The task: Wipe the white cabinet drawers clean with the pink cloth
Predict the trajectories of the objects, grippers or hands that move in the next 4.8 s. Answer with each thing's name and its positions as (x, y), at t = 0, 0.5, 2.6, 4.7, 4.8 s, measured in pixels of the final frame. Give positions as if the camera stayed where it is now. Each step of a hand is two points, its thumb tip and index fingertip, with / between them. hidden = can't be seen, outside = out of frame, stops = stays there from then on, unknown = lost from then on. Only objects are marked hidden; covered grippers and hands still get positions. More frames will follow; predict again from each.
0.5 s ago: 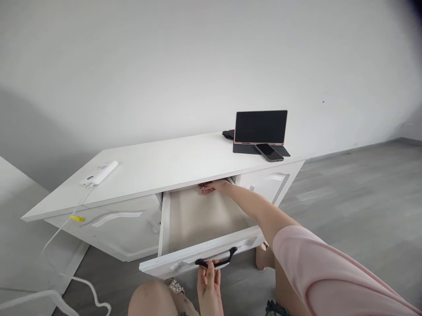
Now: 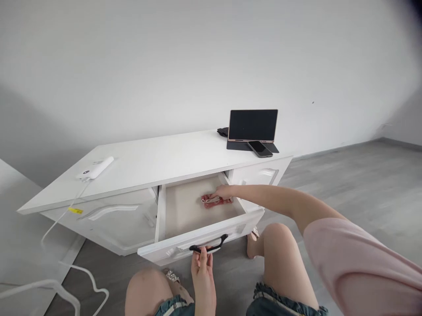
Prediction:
pink cloth: (216, 200) hidden hidden (186, 252) (187, 259)
left hand: (202, 247)/(202, 249) (203, 246)/(202, 246) (203, 247)/(203, 254) (198, 275)/(199, 268) (191, 284)/(190, 284)
right hand: (224, 198)/(213, 198) (234, 222)/(222, 223) unknown

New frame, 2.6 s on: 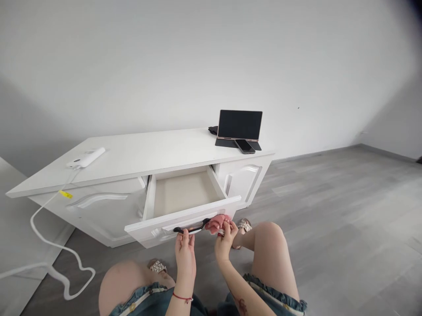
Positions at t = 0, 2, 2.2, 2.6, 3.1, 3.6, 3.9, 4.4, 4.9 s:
pink cloth: hidden (171, 236) (171, 243) (214, 228) (216, 217) (194, 224) (219, 218) (224, 224) (197, 232)
left hand: (185, 229)/(185, 235) (181, 256)/(182, 250) (174, 265)/(173, 265) (179, 234)/(181, 231) (179, 230)/(182, 227) unknown

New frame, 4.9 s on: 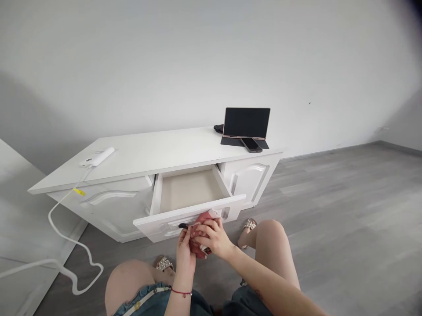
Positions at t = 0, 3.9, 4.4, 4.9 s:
pink cloth: (203, 231) hidden hidden (199, 212)
white drawer with black handle: (192, 215) (188, 181) stops
white drawer with black handle, stained inside: hidden (192, 208) (194, 223) (196, 235)
left hand: (193, 227)/(190, 232) (194, 212)/(192, 211) (198, 231)/(196, 227) (201, 245)/(198, 241)

